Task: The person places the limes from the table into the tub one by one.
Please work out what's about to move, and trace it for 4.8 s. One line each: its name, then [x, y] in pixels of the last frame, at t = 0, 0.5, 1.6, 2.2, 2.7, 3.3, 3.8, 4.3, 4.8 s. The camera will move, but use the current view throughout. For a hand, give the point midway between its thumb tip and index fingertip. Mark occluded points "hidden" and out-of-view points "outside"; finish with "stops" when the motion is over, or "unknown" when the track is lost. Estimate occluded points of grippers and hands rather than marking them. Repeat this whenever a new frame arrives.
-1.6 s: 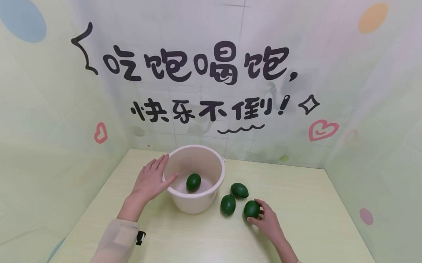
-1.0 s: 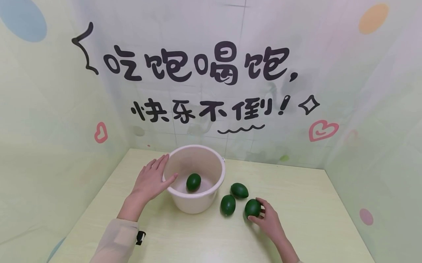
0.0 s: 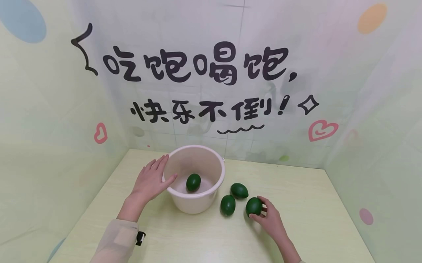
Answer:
dark green lime: [254, 207] [255, 206] [257, 205] [258, 203] [258, 201] [258, 200] [257, 196] [257, 193] [256, 190]

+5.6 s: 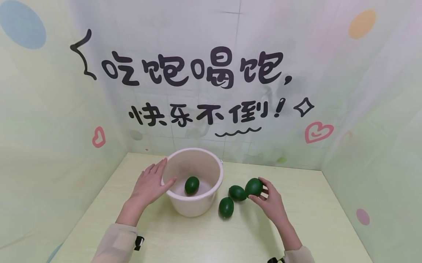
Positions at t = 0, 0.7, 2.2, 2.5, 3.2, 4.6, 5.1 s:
dark green lime: [254, 188] [252, 185] [247, 179] [246, 177] [245, 177] [242, 174] [242, 173]
right hand: [248, 186] [246, 183] [241, 177] [241, 176] [240, 175] [237, 172] [237, 172]

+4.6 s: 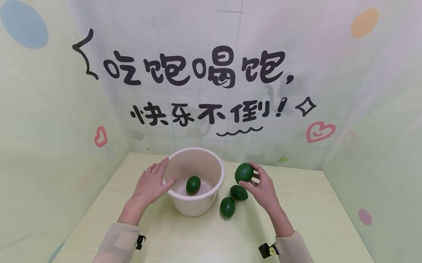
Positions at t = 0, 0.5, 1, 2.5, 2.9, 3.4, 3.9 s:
dark green lime: [244, 173] [244, 173] [243, 172] [235, 169] [232, 169] [229, 168] [225, 169]
right hand: [238, 172] [238, 171] [237, 171] [229, 168] [226, 167] [223, 167] [219, 167]

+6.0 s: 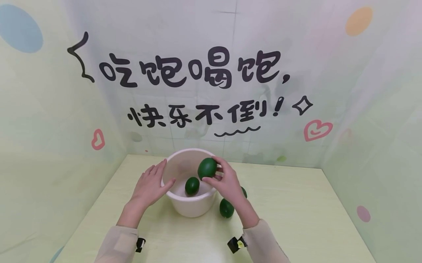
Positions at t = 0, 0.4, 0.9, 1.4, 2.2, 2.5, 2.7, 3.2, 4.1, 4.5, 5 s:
dark green lime: [207, 169] [205, 168] [205, 168] [191, 195] stops
right hand: [202, 167] [199, 166] [200, 166] [202, 164] [210, 165] [214, 166] [216, 166] [222, 169] [225, 177] [226, 181] [227, 185]

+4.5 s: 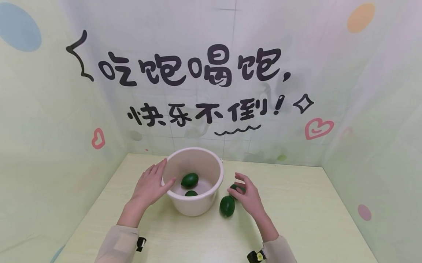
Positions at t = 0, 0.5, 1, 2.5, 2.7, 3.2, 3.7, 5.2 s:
right hand: [226, 180] [227, 184] [227, 187] [225, 194] [224, 195] [224, 197] [223, 199] [222, 202]

